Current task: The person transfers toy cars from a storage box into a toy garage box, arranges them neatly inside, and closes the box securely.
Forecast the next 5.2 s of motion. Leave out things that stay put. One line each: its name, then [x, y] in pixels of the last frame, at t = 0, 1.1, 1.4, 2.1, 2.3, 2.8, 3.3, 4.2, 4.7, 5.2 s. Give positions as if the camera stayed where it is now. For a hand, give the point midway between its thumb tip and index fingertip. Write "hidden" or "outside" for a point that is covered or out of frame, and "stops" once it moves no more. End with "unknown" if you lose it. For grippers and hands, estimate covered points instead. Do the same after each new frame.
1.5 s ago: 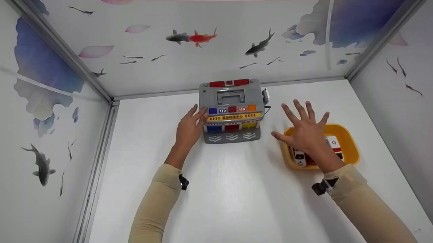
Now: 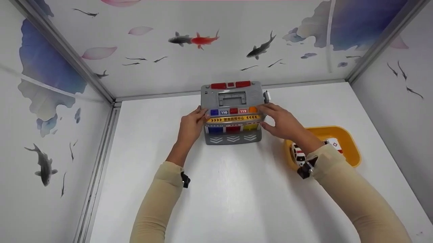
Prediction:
right hand: [261, 116] [266, 116] [266, 116] [266, 116] [265, 117] [276, 121] [299, 132] [328, 145] [331, 150] [328, 149]

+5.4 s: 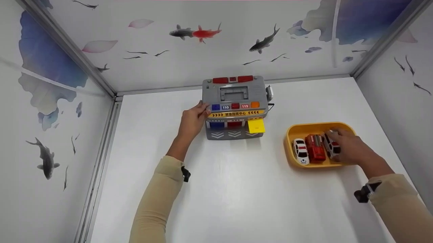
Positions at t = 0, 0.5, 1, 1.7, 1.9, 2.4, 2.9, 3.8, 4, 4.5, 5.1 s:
white toy ambulance: [332, 145] [330, 144] [332, 143] [321, 133] [314, 132] [303, 132] [293, 136] [273, 148] [268, 151] [257, 150] [253, 146]
right hand: [330, 146] [328, 145] [329, 144] [318, 134] [314, 132] [302, 133] [289, 139] [270, 151] [266, 152] [256, 151] [256, 144]

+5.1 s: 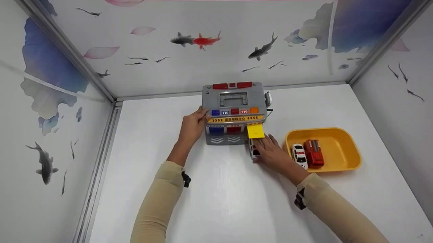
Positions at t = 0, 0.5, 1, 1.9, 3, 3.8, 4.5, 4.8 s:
right hand: [255, 150] [253, 148] [253, 150] [257, 148] [256, 149] [258, 146] [264, 128] [259, 128]

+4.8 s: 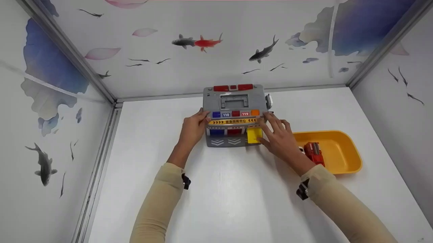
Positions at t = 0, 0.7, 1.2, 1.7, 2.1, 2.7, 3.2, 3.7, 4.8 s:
right hand: [260, 130] [257, 124] [258, 120] [258, 120] [257, 119] [256, 119] [256, 119] [258, 121] [242, 123]

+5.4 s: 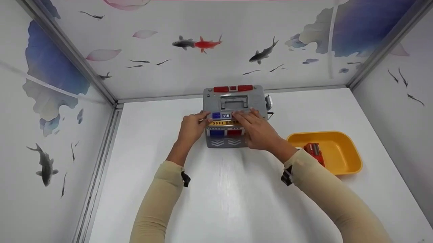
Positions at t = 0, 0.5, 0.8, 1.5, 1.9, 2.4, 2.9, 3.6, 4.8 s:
right hand: [242, 125] [243, 126] [242, 125] [243, 129] [253, 137] [275, 140] [293, 144] [308, 154] [310, 158]

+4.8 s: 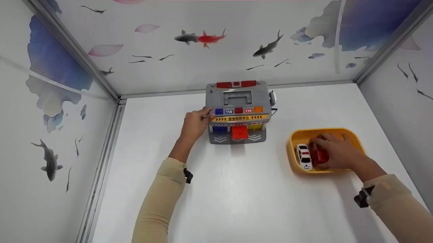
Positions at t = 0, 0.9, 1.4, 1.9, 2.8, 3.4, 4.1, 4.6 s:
red toy fire truck: [319, 154] [314, 146] [302, 145] [292, 143] [284, 143] [274, 145] [266, 148] [259, 151]
right hand: [314, 155] [308, 148] [298, 146] [290, 145] [284, 142] [274, 143] [265, 146] [256, 150]

